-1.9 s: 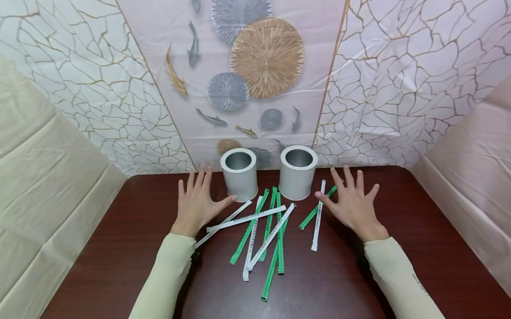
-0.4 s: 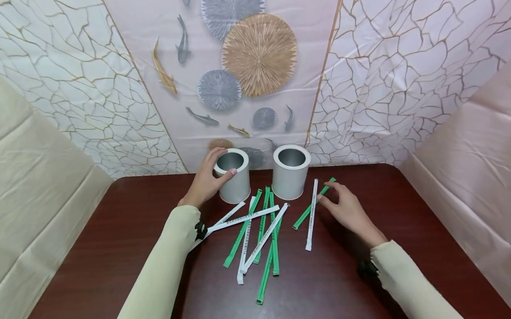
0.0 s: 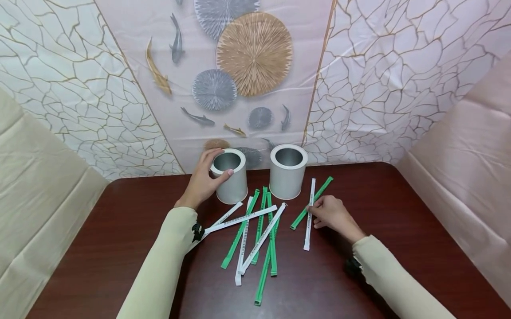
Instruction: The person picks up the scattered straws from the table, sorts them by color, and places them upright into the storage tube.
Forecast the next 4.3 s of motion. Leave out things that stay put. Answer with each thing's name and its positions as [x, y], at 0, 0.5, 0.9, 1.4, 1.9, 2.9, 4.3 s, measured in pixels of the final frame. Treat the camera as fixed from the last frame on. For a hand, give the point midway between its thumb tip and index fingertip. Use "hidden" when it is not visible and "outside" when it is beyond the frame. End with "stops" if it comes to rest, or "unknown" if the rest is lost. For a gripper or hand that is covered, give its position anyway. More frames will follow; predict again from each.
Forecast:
white paper-wrapped straw: [310, 214] [315, 206] [302, 154] [240, 114] [214, 154] stops
white paper-wrapped straw: [263, 238] [263, 238] [263, 238] [263, 238] [263, 238] [261, 241] [251, 118]
right hand: [314, 210] [319, 202] [306, 155] [244, 119] [229, 141] [269, 231] [253, 131]

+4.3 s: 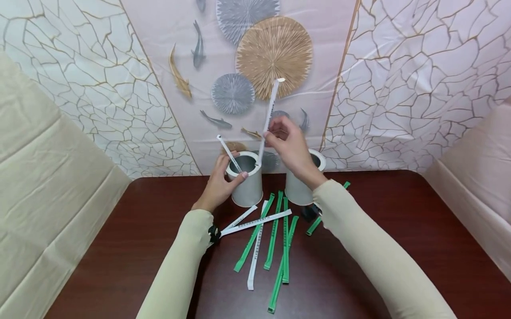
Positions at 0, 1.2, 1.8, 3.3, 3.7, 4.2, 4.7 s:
white paper-wrapped straw: [268, 121] [235, 168] stops
white paper-wrapped straw: [255, 222] [256, 223] [254, 224] [250, 147] [256, 158] stops
right hand: [270, 134] [263, 211] [264, 221] [255, 148] [274, 133] [278, 204] [272, 237]

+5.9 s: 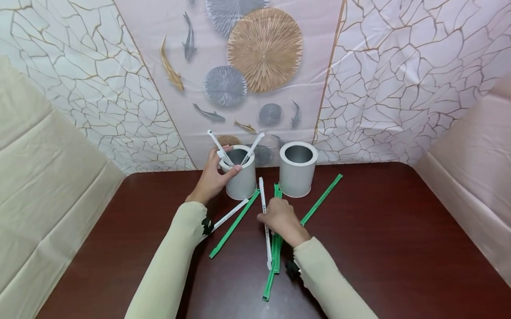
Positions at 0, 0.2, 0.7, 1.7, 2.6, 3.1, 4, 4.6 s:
white paper-wrapped straw: [266, 223] [269, 215] [266, 127] [233, 151] stops
white paper-wrapped straw: [220, 222] [220, 222] [220, 222] [220, 222] [219, 221] [221, 221] [238, 219] [267, 216]
right hand: [271, 220] [273, 209] [268, 130] [248, 130] [242, 219] [243, 206] [261, 210] [275, 215]

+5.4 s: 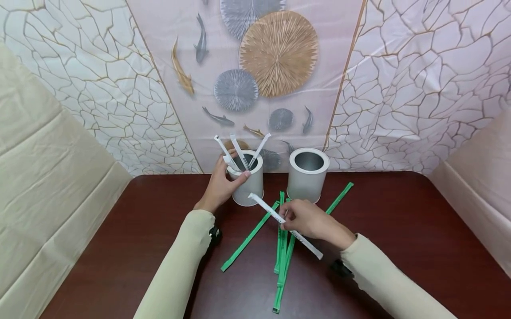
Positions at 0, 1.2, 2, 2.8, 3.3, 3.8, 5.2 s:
white paper-wrapped straw: [285, 224] [251, 147] [237, 156] stops
green paper-wrapped straw: [251, 236] [251, 236] [251, 236] [251, 236] [251, 236] [251, 236] [255, 224]
left hand: [250, 163] [251, 163] [250, 164] [250, 165] [251, 164] [229, 153] [259, 223]
right hand: [285, 223] [256, 145] [278, 146] [315, 159] [308, 159] stops

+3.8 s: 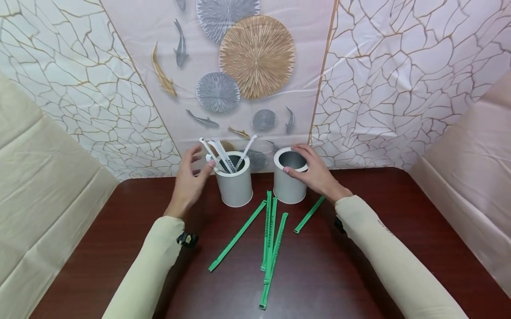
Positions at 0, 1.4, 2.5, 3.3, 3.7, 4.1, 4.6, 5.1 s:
green paper-wrapped straw: [238, 236] [239, 223] [279, 141] [281, 154] stops
green paper-wrapped straw: [267, 230] [267, 230] [267, 230] [267, 230] [267, 230] [259, 232] [266, 165] [284, 126]
left hand: [214, 154] [244, 222] [290, 151] [272, 194] [269, 222] [265, 224] [272, 168] [291, 128]

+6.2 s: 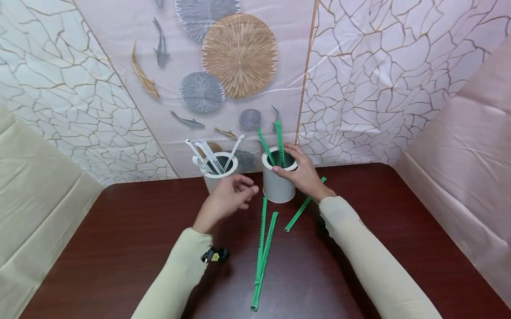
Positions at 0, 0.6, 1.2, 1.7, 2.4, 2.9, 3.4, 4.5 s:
green paper-wrapped straw: [262, 240] [260, 240] [250, 199] [260, 117] [267, 151] stops
green paper-wrapped straw: [264, 261] [264, 261] [264, 261] [264, 261] [264, 261] [264, 261] [264, 261] [270, 131]
left hand: [262, 187] [266, 227] [257, 188] [266, 118] [268, 160] [266, 197] [274, 246] [273, 131]

